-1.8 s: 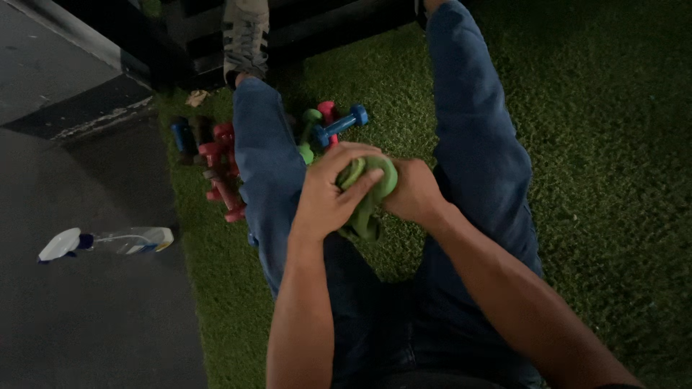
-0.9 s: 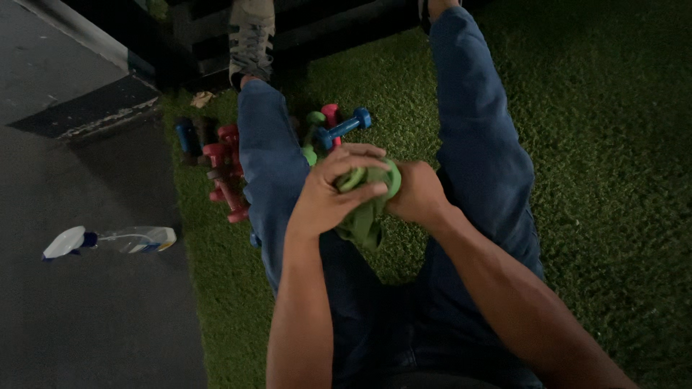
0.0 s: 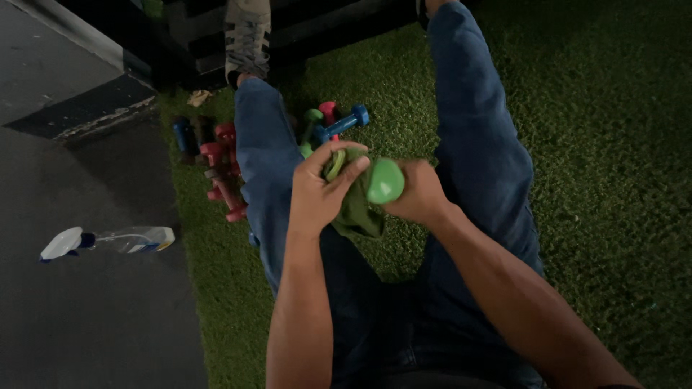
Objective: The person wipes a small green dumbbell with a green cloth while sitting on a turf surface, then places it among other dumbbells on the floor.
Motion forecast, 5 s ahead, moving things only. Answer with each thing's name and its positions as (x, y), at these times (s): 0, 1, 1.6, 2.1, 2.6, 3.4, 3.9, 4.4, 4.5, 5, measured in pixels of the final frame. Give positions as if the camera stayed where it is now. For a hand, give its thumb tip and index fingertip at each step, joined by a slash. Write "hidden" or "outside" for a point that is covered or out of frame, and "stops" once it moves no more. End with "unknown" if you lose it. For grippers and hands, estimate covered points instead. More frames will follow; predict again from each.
small green dumbbell: (387, 184) (391, 181) (391, 184) (395, 186) (392, 183) (387, 182) (375, 157) (367, 161) (365, 156) (380, 174)
left hand: (366, 168)/(367, 155) (379, 176)/(381, 163) (370, 174)/(373, 164) (373, 179)/(373, 166) (386, 189)/(371, 165) (384, 187)/(370, 145) (365, 171)/(354, 133) (383, 179)/(352, 134) (380, 173)/(347, 130) (392, 191)/(367, 140)
right hand: (375, 189)/(390, 196) (377, 188)/(385, 194) (376, 195)/(379, 195) (380, 206)/(374, 199) (373, 212)/(360, 170) (396, 169)/(380, 154) (386, 162)/(361, 141) (391, 152)/(363, 148) (389, 153)/(365, 147) (396, 162)/(376, 158)

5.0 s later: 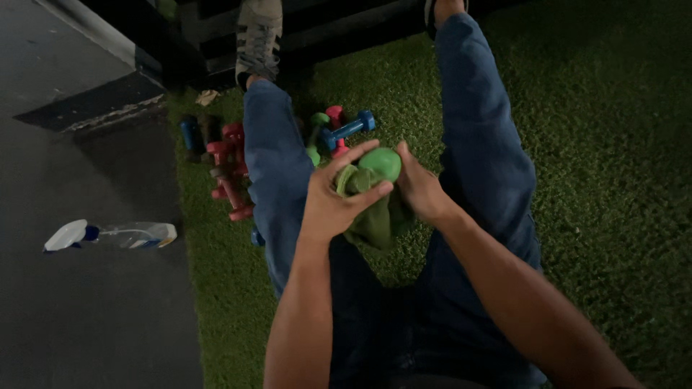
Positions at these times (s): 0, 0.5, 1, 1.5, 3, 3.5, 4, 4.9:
small green dumbbell: (386, 176) (396, 181) (402, 187) (389, 165) (389, 163) (405, 196) (386, 165) (417, 149)
green cloth: (368, 206) (367, 203) (369, 209) (372, 197) (371, 195) (371, 219) (371, 193) (400, 165)
left hand: (398, 193)/(376, 142) (394, 197)/(377, 147) (395, 201)/(390, 159) (389, 178)/(374, 142) (396, 178)/(374, 142) (398, 215)/(398, 164) (401, 192)/(377, 143) (404, 174)/(403, 157)
right hand: (402, 166)/(382, 161) (431, 157)/(383, 194) (416, 155)/(383, 197) (395, 143)/(362, 145) (396, 144)/(370, 154) (415, 164)/(376, 184) (394, 149)/(368, 154) (452, 130)/(400, 125)

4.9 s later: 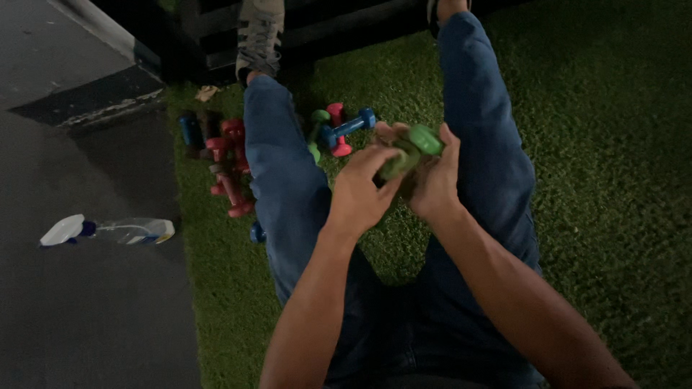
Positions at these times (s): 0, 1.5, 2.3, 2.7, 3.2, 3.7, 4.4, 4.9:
small green dumbbell: (415, 149) (421, 159) (436, 148) (439, 146) (443, 142) (395, 140) (371, 154) (372, 157)
green cloth: (398, 165) (371, 206) (389, 184) (377, 183) (394, 167) (334, 135) (321, 132) (323, 130)
left hand: (402, 174)/(402, 157) (372, 187)/(367, 208) (359, 152)/(372, 141) (356, 155)/(360, 140) (396, 160)/(381, 158) (348, 146)/(331, 125) (304, 149)/(304, 133) (300, 138)/(304, 121)
right hand: (450, 131)/(398, 125) (469, 127)/(413, 114) (491, 127)/(441, 104) (497, 129)/(449, 104) (503, 129)/(456, 101) (460, 134)/(395, 113) (418, 157)/(401, 138) (402, 153)/(390, 153)

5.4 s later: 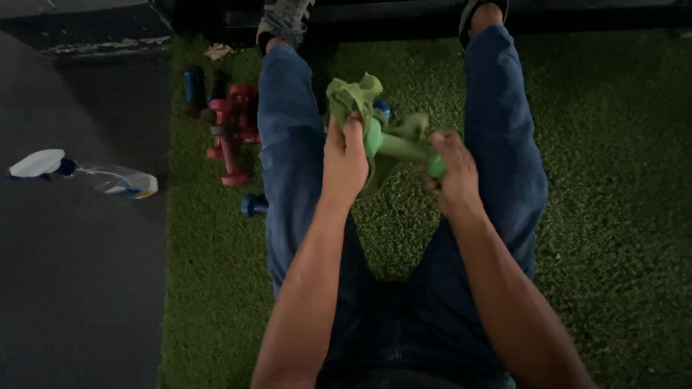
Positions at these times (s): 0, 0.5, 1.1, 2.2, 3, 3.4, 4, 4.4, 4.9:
small green dumbbell: (403, 149) (415, 164) (410, 160) (419, 153) (410, 151) (411, 152) (426, 146) (432, 148) (436, 144)
green cloth: (365, 121) (385, 164) (367, 132) (375, 121) (364, 119) (382, 154) (375, 140) (377, 143) (379, 149)
left hand: (351, 126)/(342, 100) (355, 147)/(352, 125) (362, 119)/(368, 148) (404, 146)/(354, 112) (362, 131)/(354, 103) (363, 138)/(363, 119) (383, 137)/(394, 136) (380, 131)/(392, 138) (387, 129)/(401, 141)
right hand: (439, 141)/(425, 146) (443, 167)/(449, 162) (437, 139)/(425, 166) (443, 145)/(427, 147) (441, 149)/(422, 146) (445, 148)/(441, 148) (462, 140)/(458, 139) (471, 143)/(461, 137) (478, 141)/(463, 138)

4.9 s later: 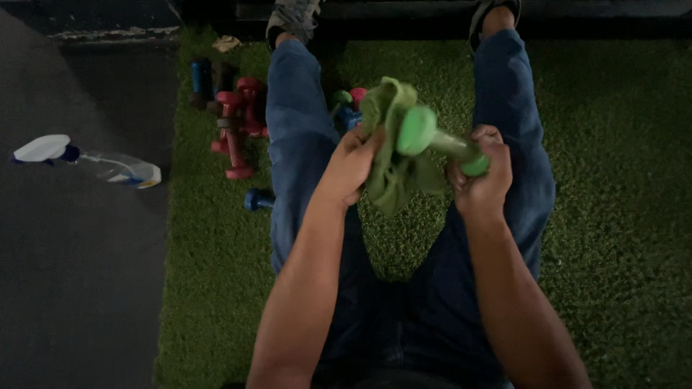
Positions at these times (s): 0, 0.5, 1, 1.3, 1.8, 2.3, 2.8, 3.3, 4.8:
small green dumbbell: (446, 144) (445, 148) (443, 148) (445, 152) (434, 155) (389, 151) (410, 167) (414, 163) (428, 159)
green cloth: (389, 146) (388, 171) (386, 143) (387, 132) (372, 111) (344, 119) (373, 130) (372, 125) (387, 121)
left hand: (399, 126)/(411, 139) (386, 145)/(405, 153) (398, 135)/(402, 144) (403, 152)/(403, 136) (403, 132)/(386, 137) (335, 107)/(351, 102) (396, 126)/(401, 140) (398, 139)/(395, 142) (398, 163)/(407, 139)
right hand: (488, 142)/(472, 139) (478, 144)/(468, 144) (480, 148)/(473, 141) (486, 149)/(480, 141) (457, 158)/(464, 151) (394, 195)/(411, 155) (411, 182)/(384, 179) (416, 177)/(404, 183) (415, 182)/(422, 167)

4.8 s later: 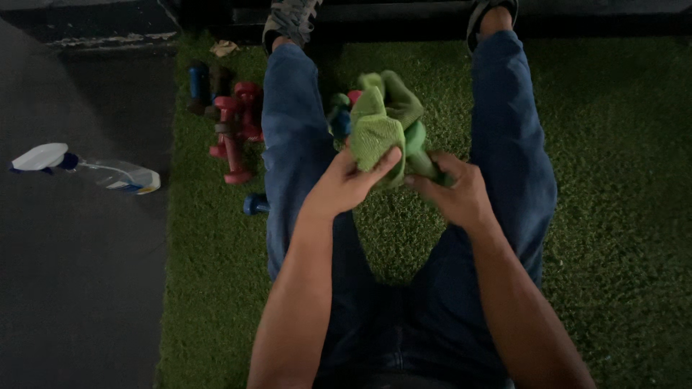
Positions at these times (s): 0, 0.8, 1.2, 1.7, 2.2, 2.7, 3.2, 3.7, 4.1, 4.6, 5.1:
small green dumbbell: (423, 162) (405, 183) (418, 173) (406, 198) (474, 175) (484, 158) (456, 133) (381, 70) (350, 109) (349, 127) (349, 140)
green cloth: (381, 125) (379, 139) (394, 132) (368, 134) (417, 127) (525, 45) (409, 60) (317, 27) (309, 56) (319, 145) (288, 132)
left hand: (392, 167)/(401, 143) (397, 157)/(390, 173) (400, 155)/(392, 178) (398, 130)/(392, 167) (412, 172)/(412, 150) (483, 124)/(458, 135) (453, 120)/(447, 112) (344, 52)/(321, 95) (303, 95)/(287, 110) (305, 187)/(302, 154) (280, 146)/(279, 155)
right hand: (410, 185)/(417, 170) (399, 209)/(403, 190) (408, 193)/(404, 181) (405, 209)/(412, 197) (451, 192)/(447, 211) (478, 190)/(469, 144) (447, 185)/(420, 146) (367, 108)/(395, 106) (335, 97)/(340, 118) (339, 170)/(329, 152) (340, 138)/(337, 145)

